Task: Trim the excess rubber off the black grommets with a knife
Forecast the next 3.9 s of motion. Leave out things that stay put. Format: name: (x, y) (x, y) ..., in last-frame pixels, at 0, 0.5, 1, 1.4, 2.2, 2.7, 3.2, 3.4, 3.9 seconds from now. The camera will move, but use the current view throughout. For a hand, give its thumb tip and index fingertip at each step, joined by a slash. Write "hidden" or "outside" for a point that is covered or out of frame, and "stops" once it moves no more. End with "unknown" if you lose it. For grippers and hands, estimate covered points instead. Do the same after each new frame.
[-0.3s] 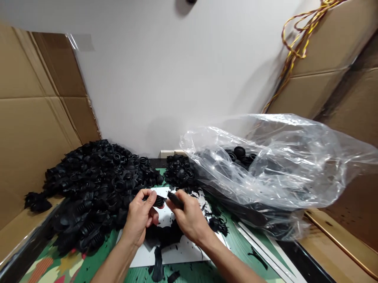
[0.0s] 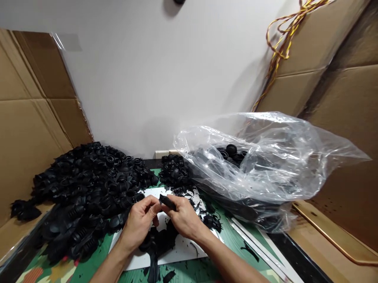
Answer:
black ribbed rubber grommet: (157, 208) (153, 197) (154, 204) (159, 202) (154, 206) (157, 205) (159, 204) (159, 205) (158, 210)
black-handled trimming knife: (168, 203) (169, 201) (170, 199) (159, 213) (188, 186) (179, 194) (178, 194) (179, 194) (172, 200)
left hand: (165, 203)/(162, 214) (157, 186)/(152, 201) (154, 194)/(160, 202) (162, 206)/(160, 213) (152, 197)/(161, 199) (163, 213)/(156, 198) (165, 212)/(156, 197) (165, 212)/(156, 197) (165, 215)/(163, 204)
right hand: (164, 207)/(167, 214) (141, 275)/outside (166, 201)/(167, 207) (167, 211)/(163, 212) (179, 186)/(180, 192) (168, 201)/(168, 202) (171, 201)/(169, 205) (170, 199)/(169, 203) (163, 211)/(166, 213)

